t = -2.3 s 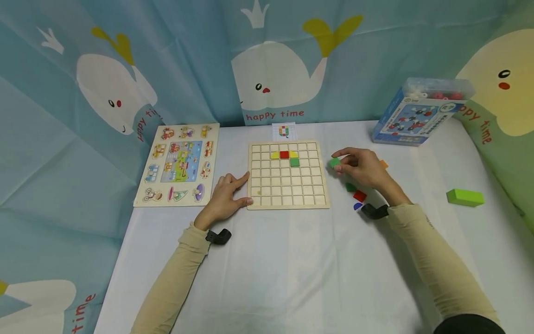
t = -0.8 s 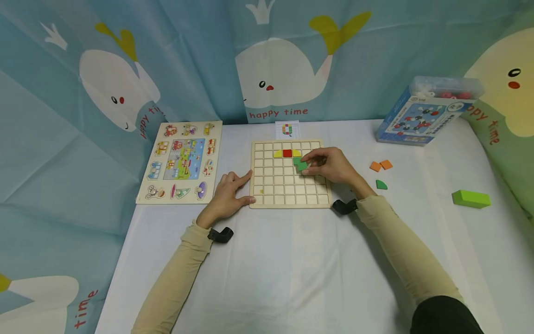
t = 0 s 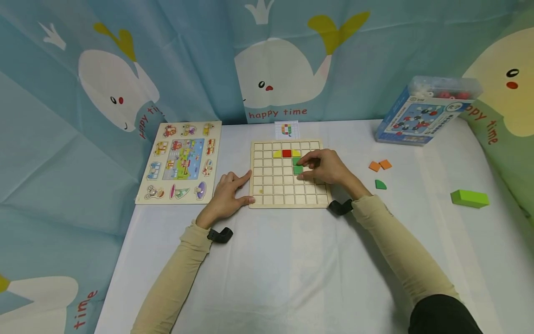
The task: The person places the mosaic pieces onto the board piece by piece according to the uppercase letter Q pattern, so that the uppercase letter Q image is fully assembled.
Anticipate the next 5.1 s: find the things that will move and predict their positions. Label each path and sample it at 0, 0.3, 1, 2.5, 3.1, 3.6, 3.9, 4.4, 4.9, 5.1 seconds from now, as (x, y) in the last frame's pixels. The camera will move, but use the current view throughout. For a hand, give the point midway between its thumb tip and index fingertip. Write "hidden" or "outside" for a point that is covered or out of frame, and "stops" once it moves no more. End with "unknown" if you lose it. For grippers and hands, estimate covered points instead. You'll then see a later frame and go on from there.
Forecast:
orange square tile: (375, 166) (375, 166) (375, 166) (375, 166) (365, 167) (363, 167) (364, 164) (351, 160) (323, 156) (316, 155)
right hand: (309, 172) (311, 171) (311, 170) (382, 166) (374, 167) (373, 169) (372, 163) (360, 160) (334, 155) (327, 154)

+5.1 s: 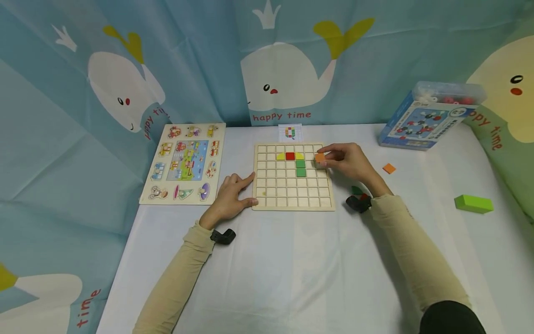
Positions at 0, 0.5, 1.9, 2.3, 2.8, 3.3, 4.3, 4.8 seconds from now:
orange square tile: (320, 158) (303, 158) (282, 164) stops
right hand: (330, 157) (313, 159) (291, 165) (290, 165) (292, 165) (298, 163) (380, 160) (393, 165)

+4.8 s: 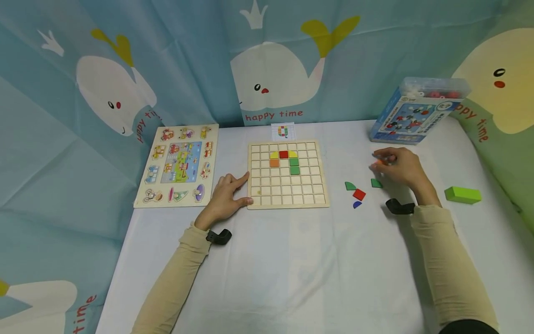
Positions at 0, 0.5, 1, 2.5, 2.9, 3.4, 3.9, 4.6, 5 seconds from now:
orange square tile: (381, 164) (379, 164) (372, 166) (329, 157) (312, 158) (294, 162) (283, 167) (276, 171) (275, 171)
right hand: (384, 160) (380, 161) (384, 165) (340, 156) (323, 157) (306, 161) (295, 167) (286, 172) (285, 173)

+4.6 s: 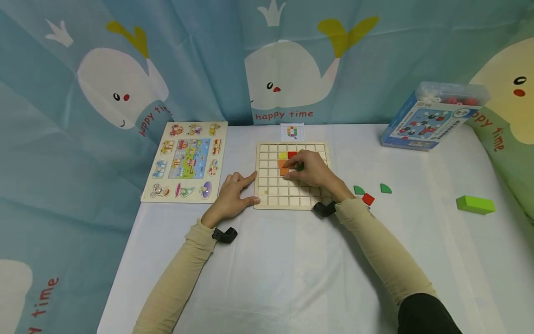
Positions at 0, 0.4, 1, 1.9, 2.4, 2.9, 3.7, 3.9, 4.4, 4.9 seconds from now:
green quarter-circle tile: (359, 190) (359, 190) (359, 190) (359, 190) (359, 190) (358, 190) (357, 189) (356, 189) (350, 188) (346, 189)
right hand: (295, 173) (294, 173) (293, 173) (298, 171) (330, 170) (361, 183) (369, 192) (367, 191) (362, 190) (359, 189)

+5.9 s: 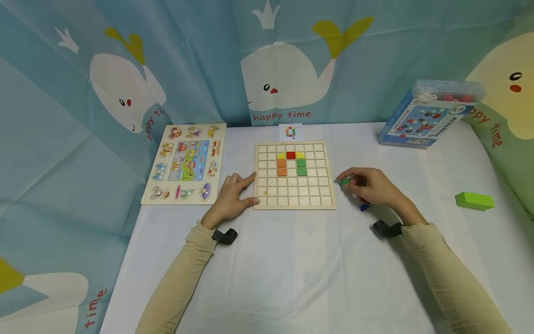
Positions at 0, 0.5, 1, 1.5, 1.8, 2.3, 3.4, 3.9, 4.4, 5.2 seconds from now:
green quarter-circle tile: (344, 182) (335, 174) (320, 168) (304, 171) (297, 172) (286, 178) (282, 180) stops
right hand: (352, 184) (343, 174) (331, 168) (316, 172) (308, 174) (298, 181) (293, 182) (293, 182) (305, 179) (365, 187)

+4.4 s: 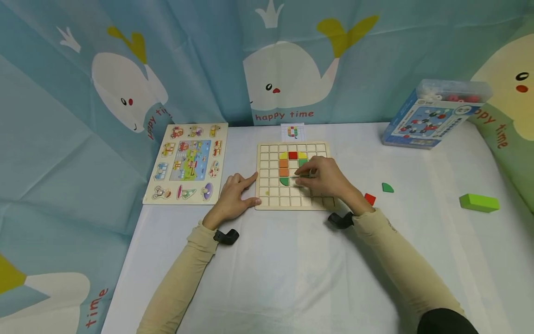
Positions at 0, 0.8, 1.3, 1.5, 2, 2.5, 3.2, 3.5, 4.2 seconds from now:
red square tile: (370, 199) (370, 199) (369, 199) (370, 198) (370, 199) (370, 196) (345, 183) (333, 180) (306, 180)
right hand: (308, 179) (368, 188) (378, 199) (379, 199) (383, 201) (383, 195) (356, 183) (344, 181) (319, 181)

